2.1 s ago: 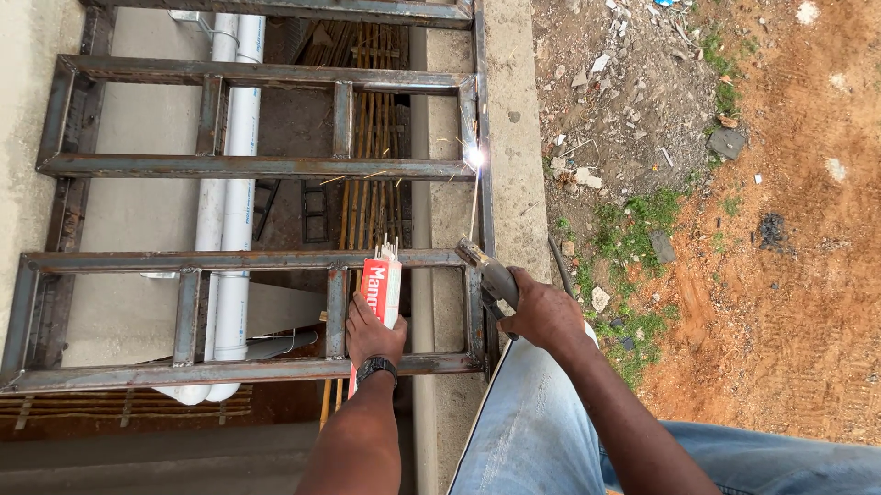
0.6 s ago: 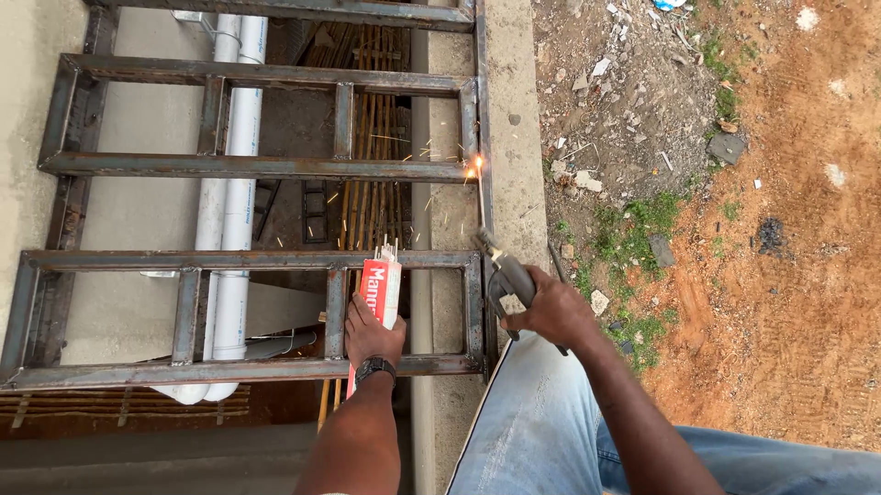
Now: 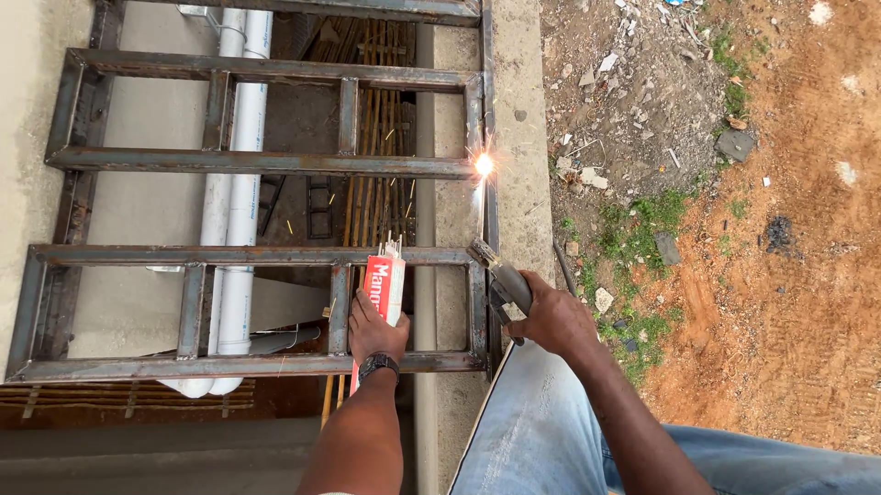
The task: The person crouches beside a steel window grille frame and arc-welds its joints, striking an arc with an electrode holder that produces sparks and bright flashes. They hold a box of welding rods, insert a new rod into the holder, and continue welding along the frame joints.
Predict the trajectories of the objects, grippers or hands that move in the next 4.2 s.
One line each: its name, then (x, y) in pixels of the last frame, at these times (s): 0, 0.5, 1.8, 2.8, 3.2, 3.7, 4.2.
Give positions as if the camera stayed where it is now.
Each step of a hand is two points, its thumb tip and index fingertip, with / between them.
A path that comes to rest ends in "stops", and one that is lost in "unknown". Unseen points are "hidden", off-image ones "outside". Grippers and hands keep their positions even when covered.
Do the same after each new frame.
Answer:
welding electrode holder with rod: (508, 283) (510, 281) (505, 269) (506, 262) (509, 261) (513, 270) (546, 269)
right hand: (508, 335)/(523, 275) (508, 333)/(524, 274) (498, 322)/(519, 270) (492, 316)/(523, 263) (494, 314)/(527, 261) (494, 318)/(522, 268) (548, 309)/(560, 271)

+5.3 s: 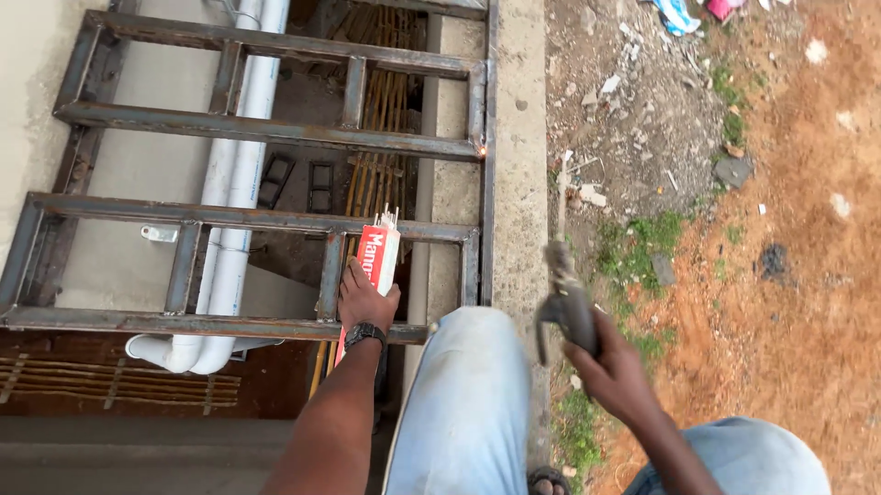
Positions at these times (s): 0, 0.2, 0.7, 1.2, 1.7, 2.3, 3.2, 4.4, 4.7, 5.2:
welding electrode holder with rod: (573, 311) (503, 279) (503, 250) (525, 221) (542, 285) (512, 317) (513, 315) (494, 317) stops
left hand: (394, 287)/(348, 257) (396, 285)/(350, 256) (397, 277)/(350, 247) (396, 264)/(345, 234) (359, 139)/(293, 112) (365, 217)/(367, 222) (375, 207)/(376, 205) stops
right hand: (566, 346)/(582, 307) (519, 310)/(526, 266) (506, 280)/(518, 239) (526, 248)/(527, 219) (548, 327)/(547, 306) (485, 357)/(519, 347) (484, 346)/(504, 344) (477, 360)/(514, 342) stops

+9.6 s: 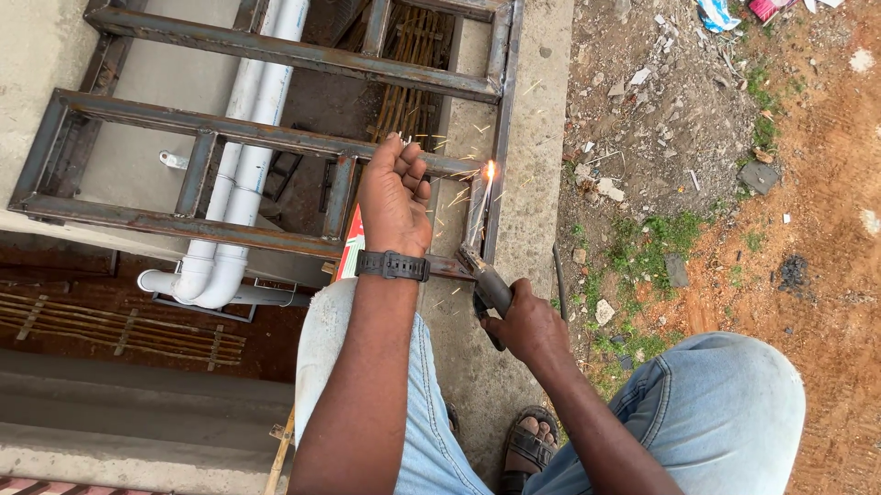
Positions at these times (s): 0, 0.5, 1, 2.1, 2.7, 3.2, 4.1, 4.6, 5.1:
welding electrode holder with rod: (491, 287) (481, 288) (470, 289) (465, 292) (465, 291) stops
right hand: (484, 325)/(512, 298) (491, 311)/(504, 298) (477, 310)/(489, 305) (470, 318)/(486, 290) (470, 311)/(482, 285) stops

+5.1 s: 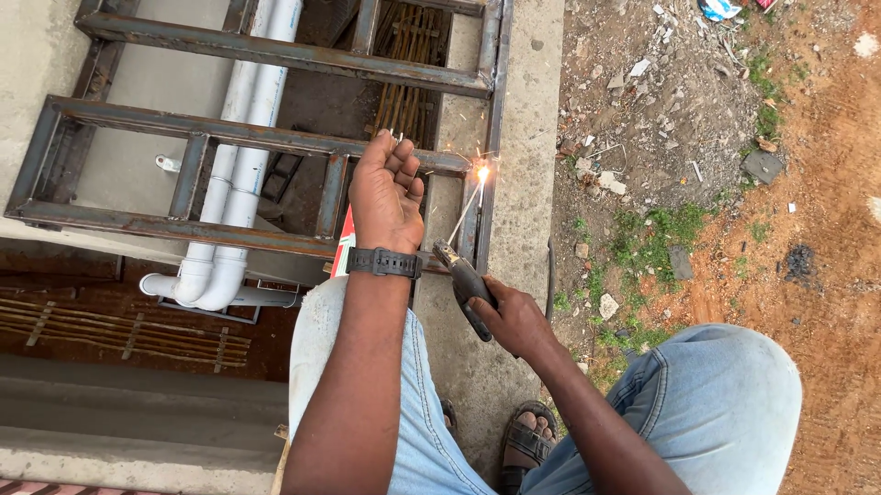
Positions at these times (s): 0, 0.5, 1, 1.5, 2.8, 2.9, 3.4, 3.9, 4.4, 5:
welding electrode holder with rod: (467, 283) (465, 285) (465, 285) (466, 283) (472, 301) stops
right hand: (474, 304)/(482, 281) (473, 305)/(484, 282) (474, 305)/(485, 283) (472, 302)/(483, 280) (481, 323)/(491, 303) stops

